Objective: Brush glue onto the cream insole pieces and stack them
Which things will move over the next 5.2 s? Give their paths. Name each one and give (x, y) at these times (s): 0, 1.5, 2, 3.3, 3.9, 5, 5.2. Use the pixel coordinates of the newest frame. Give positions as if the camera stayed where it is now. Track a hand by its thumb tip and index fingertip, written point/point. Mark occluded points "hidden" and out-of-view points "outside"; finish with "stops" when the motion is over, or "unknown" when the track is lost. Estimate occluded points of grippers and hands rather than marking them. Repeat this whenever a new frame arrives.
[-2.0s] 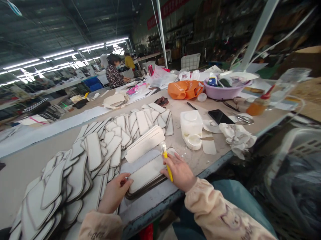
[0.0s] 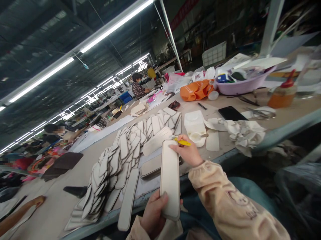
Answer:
yellow-handled glue brush: (183, 142) (177, 146) (178, 145) (175, 143) (161, 155) (169, 161) (151, 176)
grey-edged insole with cream layer: (170, 179) (174, 180) (176, 181) (118, 143) (121, 146) stops
left hand: (169, 193)/(173, 192) (166, 181)/(171, 178) (167, 179)/(173, 178) (117, 139)/(116, 140) (143, 179)/(142, 174) stops
right hand: (171, 146)/(178, 142) (167, 148)/(174, 146) (168, 147)/(174, 146) (172, 143)/(174, 142) (161, 151)/(160, 155) (166, 158)/(169, 159) (150, 174)/(152, 176)

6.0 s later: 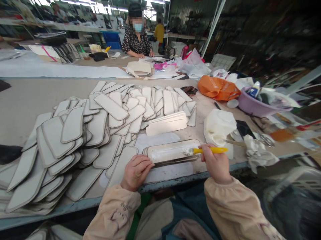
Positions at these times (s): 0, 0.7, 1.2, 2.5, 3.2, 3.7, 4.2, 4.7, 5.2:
yellow-handled glue brush: (207, 151) (206, 151) (209, 147) (240, 145) (228, 144) (203, 140) (200, 140) (198, 141) (175, 152)
thin cream insole strip: hidden hidden hidden hidden (188, 150) (176, 150) (175, 150) (174, 150) (176, 149)
right hand: (203, 145)/(198, 150) (203, 146)/(199, 148) (206, 143)/(201, 145) (239, 140)/(230, 139) (217, 142)/(222, 141) (196, 142)/(197, 138) (194, 142)/(194, 138) (193, 143)/(194, 139) (171, 159)/(171, 154)

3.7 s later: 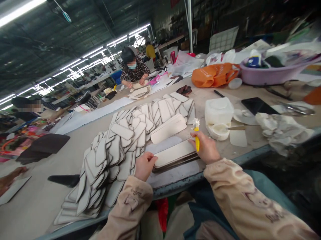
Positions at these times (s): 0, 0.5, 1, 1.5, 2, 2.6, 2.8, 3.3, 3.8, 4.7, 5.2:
yellow-handled glue brush: (197, 137) (195, 137) (194, 138) (172, 155) (193, 151) (207, 142) (207, 141) (206, 142) (223, 138) (217, 136) (214, 139)
grey-edged insole base: (176, 159) (176, 159) (176, 159) (176, 159) (176, 159) (176, 159) (176, 159) (177, 153) (183, 159) (199, 174) (196, 182)
thin cream insole strip: (174, 153) (173, 153) (173, 153) (175, 152) (171, 154) (175, 152) (176, 152) (177, 153) (183, 159) (199, 175) (196, 182)
left hand: (156, 157)/(154, 158) (152, 161)/(151, 158) (158, 169)/(160, 164) (158, 169)/(160, 164) (158, 169)/(160, 164) (158, 169)/(160, 164) (157, 170)/(160, 164) (158, 170)/(160, 165) (168, 163)/(168, 154) (205, 198)/(205, 196) (196, 199)/(199, 195)
right hand: (191, 140)/(191, 136) (190, 141)/(190, 137) (190, 142)/(190, 138) (169, 161)/(170, 157) (187, 157)/(189, 152) (199, 145)/(201, 141) (200, 145)/(202, 140) (198, 147)/(201, 142) (200, 145)/(217, 140) (203, 139)/(211, 136) (199, 140)/(206, 138)

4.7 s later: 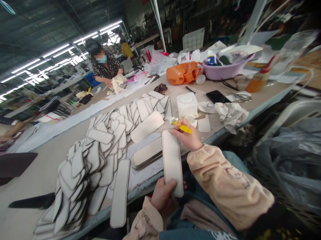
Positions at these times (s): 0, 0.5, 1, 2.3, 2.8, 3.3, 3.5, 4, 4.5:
yellow-handled glue brush: (182, 127) (179, 129) (175, 129) (172, 137) (139, 172) (174, 136) (158, 154) (168, 143) (161, 151)
grey-edged insole base: (172, 162) (172, 168) (103, 129) stops
thin cream insole strip: (172, 162) (174, 168) (105, 129) (102, 128) stops
left hand: (177, 180)/(179, 180) (169, 182)/(174, 179) (99, 135)/(100, 135) (136, 168)/(137, 166) stops
right hand: (172, 131)/(178, 127) (168, 133)/(174, 130) (170, 129)/(171, 129) (166, 135)/(168, 137) (137, 171)/(138, 171) (168, 135)/(168, 138) (154, 153)/(156, 153) (162, 144)/(164, 143) (155, 152)/(155, 151)

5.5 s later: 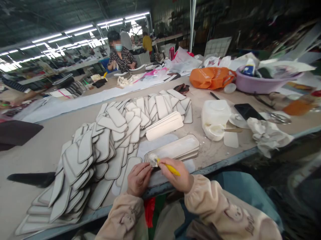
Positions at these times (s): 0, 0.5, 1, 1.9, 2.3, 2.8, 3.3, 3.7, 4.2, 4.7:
yellow-handled glue brush: (166, 166) (196, 151) (227, 143) (234, 143) (231, 141) (212, 137) (196, 137) (195, 137) (193, 136) (192, 135)
thin cream insole strip: hidden hidden (179, 122) (176, 122) (191, 118) (185, 151) (175, 151) (174, 149) (172, 148) (174, 147)
left hand: (150, 170)/(153, 167) (150, 170)/(153, 167) (145, 151)/(143, 149) (155, 133)/(155, 131) (154, 130)/(154, 129) (160, 154)/(159, 150) (154, 154)/(151, 151) (148, 165)/(150, 160) (152, 169)/(156, 163) (152, 168)/(157, 163)
right hand: (163, 166)/(158, 166) (192, 147)/(189, 147) (221, 142)/(215, 139) (225, 140)/(223, 136) (221, 140)/(221, 134) (199, 142)/(207, 136) (190, 140)/(191, 134) (189, 140)/(190, 134) (189, 140)/(188, 134) (188, 140)/(186, 136)

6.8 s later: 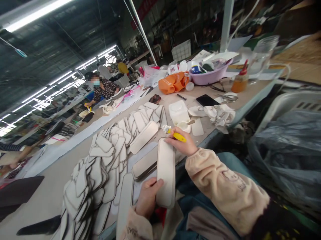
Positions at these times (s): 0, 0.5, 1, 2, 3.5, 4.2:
yellow-handled glue brush: (176, 135) (178, 134) (176, 135) (172, 138) (188, 121) (182, 119)
grey-edged insole base: (166, 172) (174, 175) (174, 174) (163, 159) (99, 151) (99, 151)
thin cream insole strip: (166, 172) (174, 175) (174, 174) (164, 159) (99, 151) (99, 151)
left hand: (163, 180)/(166, 180) (177, 196)/(183, 196) (179, 197)/(182, 195) unknown
right hand: (167, 141)/(172, 137) (169, 140)/(174, 135) (169, 141)/(173, 136) (164, 143)/(169, 141) (186, 116)/(187, 121) (184, 115)/(181, 117)

